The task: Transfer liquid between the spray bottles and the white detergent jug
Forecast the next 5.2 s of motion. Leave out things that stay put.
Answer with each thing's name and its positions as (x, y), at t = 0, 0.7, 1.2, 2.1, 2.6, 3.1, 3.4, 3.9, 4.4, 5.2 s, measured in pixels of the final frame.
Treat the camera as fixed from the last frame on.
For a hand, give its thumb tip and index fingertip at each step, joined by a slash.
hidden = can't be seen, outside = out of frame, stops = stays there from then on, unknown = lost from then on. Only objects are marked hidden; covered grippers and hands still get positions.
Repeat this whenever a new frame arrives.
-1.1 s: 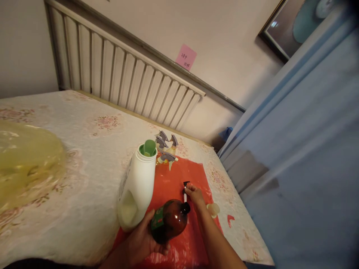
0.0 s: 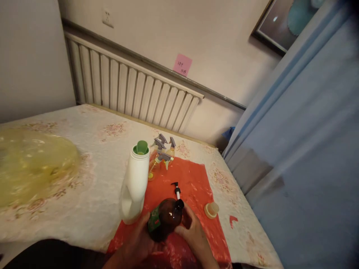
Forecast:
brown bottle with green label: (165, 219) (169, 226) (163, 223) (157, 225) (157, 225) (157, 224) stops
left hand: (152, 211)/(168, 222) (166, 251)/(156, 215) (162, 234)/(154, 208) (158, 234)/(149, 210) (161, 232)/(150, 209) (160, 231)/(149, 208) stops
right hand: (174, 227)/(178, 201) (173, 240)/(178, 206) (166, 236)/(170, 205) (164, 238)/(164, 210) (167, 237)/(167, 211) (170, 238)/(170, 214) (172, 239)/(171, 216) (197, 229)/(194, 218) (217, 235)/(215, 227) (228, 246)/(227, 248)

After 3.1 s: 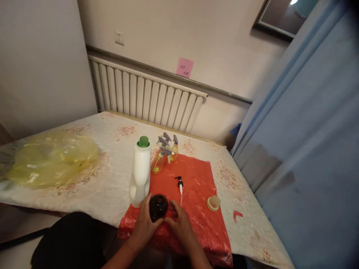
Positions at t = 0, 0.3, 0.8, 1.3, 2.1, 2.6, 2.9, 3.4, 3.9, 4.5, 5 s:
brown bottle with green label: (158, 208) (158, 206) (158, 207) (158, 206) (158, 206) (158, 206) (158, 206) (158, 207) (158, 208) (142, 232) (122, 240)
left hand: (161, 214)/(152, 194) (160, 213)/(153, 194) (160, 213)/(152, 194) (160, 213)/(153, 193) (161, 212)/(153, 193) (160, 212)/(153, 193) (161, 212)/(153, 193) (160, 213)/(153, 194) (158, 217)/(152, 196) (145, 243)/(139, 215) (127, 248)/(121, 219)
right hand: (168, 219)/(169, 200) (170, 220)/(170, 201) (194, 215)/(192, 206) (217, 224)/(215, 218) (228, 236)/(227, 238) (229, 234)/(228, 237) (230, 238)/(228, 235) (224, 231)/(223, 228) (180, 199)/(178, 197) (133, 188)/(135, 186) (131, 176)/(136, 181)

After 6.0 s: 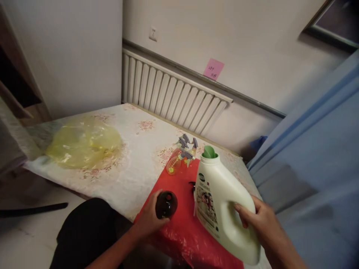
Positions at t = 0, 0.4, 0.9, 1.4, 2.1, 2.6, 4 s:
brown bottle with green label: (166, 205) (178, 190) (175, 191) (174, 193) stops
white detergent jug with green spout: (223, 207) (232, 224) (227, 230) (219, 229) stops
left hand: (165, 216)/(163, 191) (178, 200)/(178, 179) (174, 201)/(176, 179) (172, 203)/(175, 181) (170, 206)/(176, 184) stops
right hand: (234, 204)/(236, 209) (243, 224)/(246, 229) (231, 227)/(240, 234) (222, 229)/(232, 234) (222, 229)/(231, 233) (220, 227)/(227, 229) (220, 225)/(229, 228)

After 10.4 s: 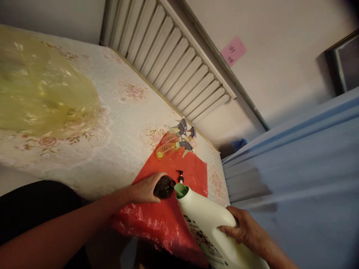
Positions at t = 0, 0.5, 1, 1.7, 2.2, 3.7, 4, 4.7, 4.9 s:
brown bottle with green label: (164, 188) (164, 188) (164, 187) (164, 188) (164, 187) (156, 210) (160, 216) (169, 231) (176, 228)
white detergent jug with green spout: (210, 226) (210, 225) (211, 225) (211, 226) (210, 226) (201, 190) (182, 182) (173, 176) (174, 175)
left hand: (160, 200)/(170, 177) (160, 200)/(170, 178) (160, 200)/(171, 178) (161, 200)/(171, 178) (160, 200)/(171, 178) (153, 229)/(160, 193) unknown
right hand: (218, 226)/(223, 226) (218, 226)/(223, 226) (218, 226)/(223, 226) (218, 226)/(222, 225) (216, 226)/(220, 225) (212, 198)/(212, 196) (194, 190)/(194, 189) (188, 192)/(193, 179) (201, 209)/(199, 200)

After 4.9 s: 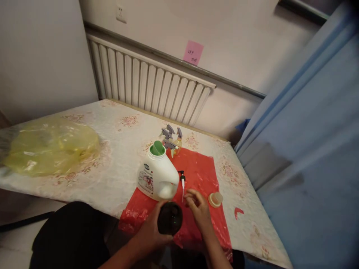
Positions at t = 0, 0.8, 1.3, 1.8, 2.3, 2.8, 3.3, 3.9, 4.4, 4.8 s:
brown bottle with green label: (169, 219) (182, 213) stops
black pump head with white tube: (183, 180) (183, 180) (184, 179) (205, 182) (193, 203) (191, 207) stops
left hand: (171, 237)/(170, 202) (181, 228)/(181, 200) stops
right hand: (188, 197)/(187, 190) (192, 186)/(191, 185) (184, 172)/(185, 170) (208, 179)/(208, 175) (196, 206)/(195, 201) (191, 211)/(190, 206) (188, 212)/(190, 206) (187, 213)/(189, 207) (188, 215)/(186, 202) (188, 215)/(188, 200)

